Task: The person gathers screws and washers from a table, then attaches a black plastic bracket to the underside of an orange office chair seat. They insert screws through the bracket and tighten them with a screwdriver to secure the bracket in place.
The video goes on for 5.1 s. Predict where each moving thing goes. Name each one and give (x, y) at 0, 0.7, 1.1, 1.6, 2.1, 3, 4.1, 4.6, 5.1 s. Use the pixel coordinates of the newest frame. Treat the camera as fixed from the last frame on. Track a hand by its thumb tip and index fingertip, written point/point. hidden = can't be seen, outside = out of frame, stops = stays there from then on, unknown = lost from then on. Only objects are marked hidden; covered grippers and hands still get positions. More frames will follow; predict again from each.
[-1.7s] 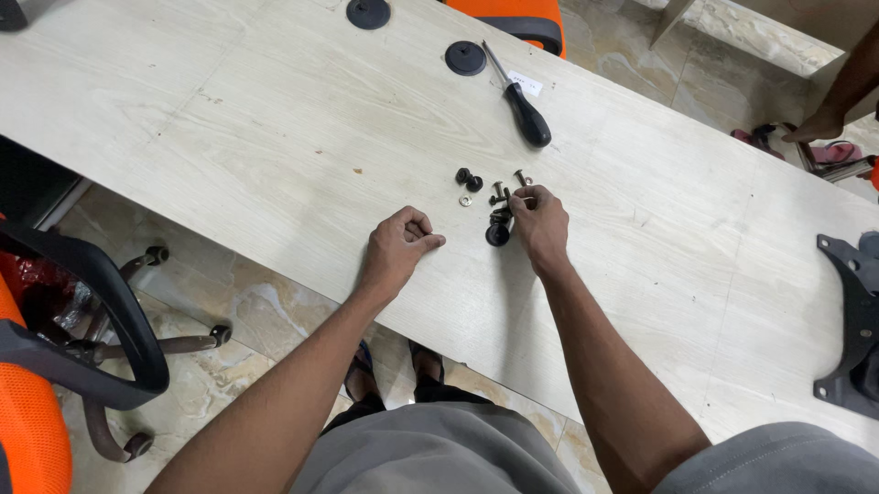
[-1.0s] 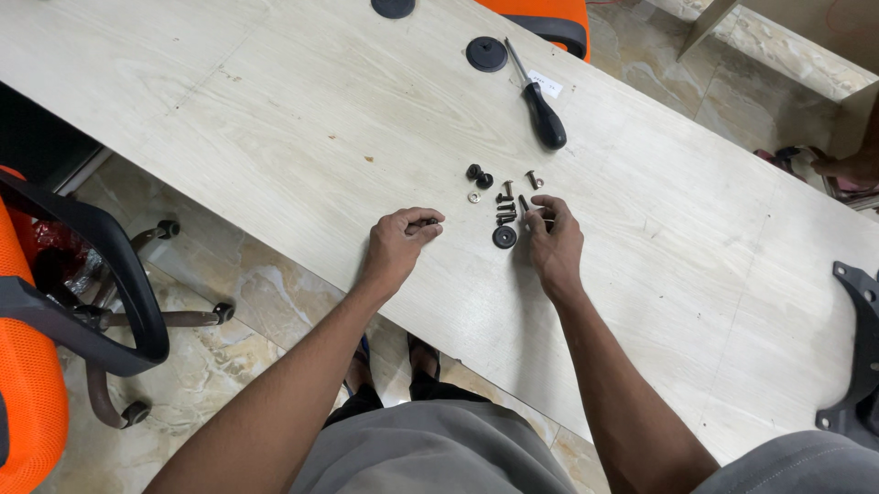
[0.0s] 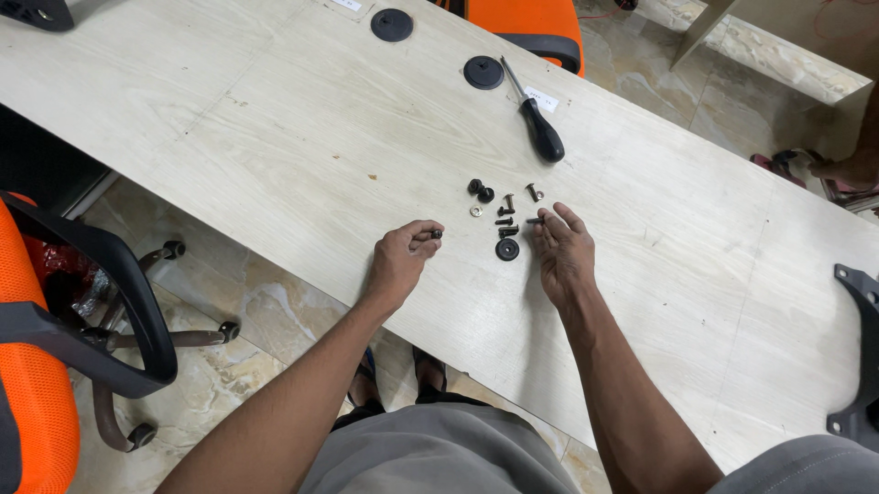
black hex key: (533, 221) hidden hidden hidden hidden hidden (516, 218) (533, 231) (430, 237)
round black plastic cap: (507, 250) (507, 250) (516, 247) (519, 238) (500, 220) (468, 192) (476, 211) stops
dark metal bolt: (435, 233) (424, 232) (426, 232) (426, 235) (426, 238) (421, 239) (424, 236) (432, 220) (416, 241)
left hand: (439, 244)/(441, 235) (435, 238)/(433, 235) (434, 238)/(433, 236) (434, 239)/(431, 236) (435, 240)/(433, 240) (434, 244)/(431, 244) (430, 245)/(429, 236) (437, 229)/(434, 215) (423, 243)/(423, 237)
right hand: (548, 218)/(555, 205) (537, 220)/(535, 201) (502, 255)/(530, 239) (518, 231)/(519, 236) (505, 218)/(511, 218) (460, 194)/(460, 191) (524, 200)/(533, 190) (552, 219)/(540, 224) (435, 221)/(436, 222)

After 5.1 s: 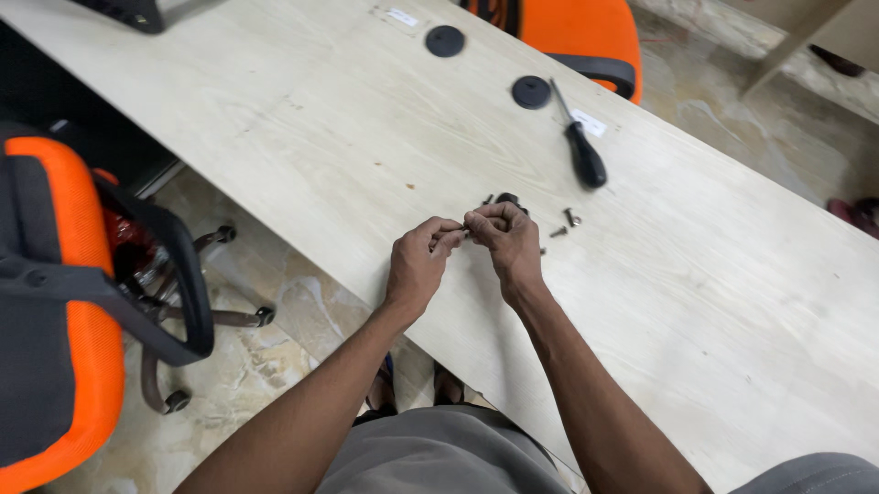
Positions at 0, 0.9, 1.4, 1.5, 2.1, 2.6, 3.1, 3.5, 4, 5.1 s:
black hex key: (464, 229) (148, 293) (60, 316) (58, 320) (54, 307) hidden hidden hidden (51, 297) (5, 303)
dark metal bolt: (450, 232) (104, 336) hidden hidden hidden hidden hidden hidden hidden hidden
black plastic armrest bracket: (168, 274) (168, 274) (126, 271) (131, 272) (170, 250) (178, 252) (180, 250) (177, 249) (173, 247) (187, 242)
left hand: (457, 234)/(458, 229) (114, 326)/(106, 318) (30, 328)/(8, 333) (28, 322)/(11, 332) (27, 299)/(13, 305) (41, 297)/(19, 295) (36, 295)/(19, 293) (28, 295)/(14, 292) (31, 294)/(16, 293) (39, 292)/(27, 291)
right hand: (471, 215)/(472, 216) (159, 287)/(159, 282) (71, 315)/(72, 307) (62, 320)/(66, 313) (57, 311)/(63, 303) (129, 323)/(161, 321) (132, 341)/(175, 314) (127, 339)/(170, 311) (50, 301)/(60, 287) (2, 317)/(32, 306)

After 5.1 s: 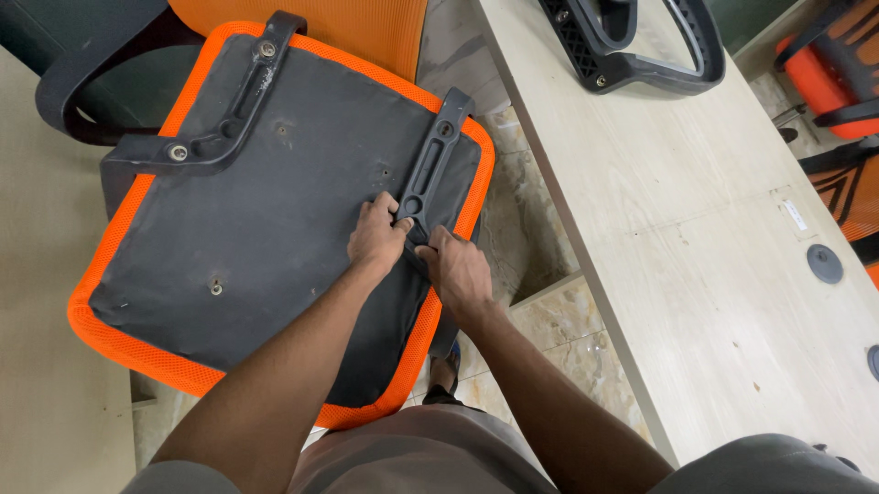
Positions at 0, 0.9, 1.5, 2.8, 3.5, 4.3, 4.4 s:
right hand: (417, 245)/(437, 248) (418, 252)/(438, 251) (424, 261)/(429, 247) (420, 255)/(435, 254) (419, 251)/(437, 258) (423, 263)/(427, 252) (424, 262)/(432, 255)

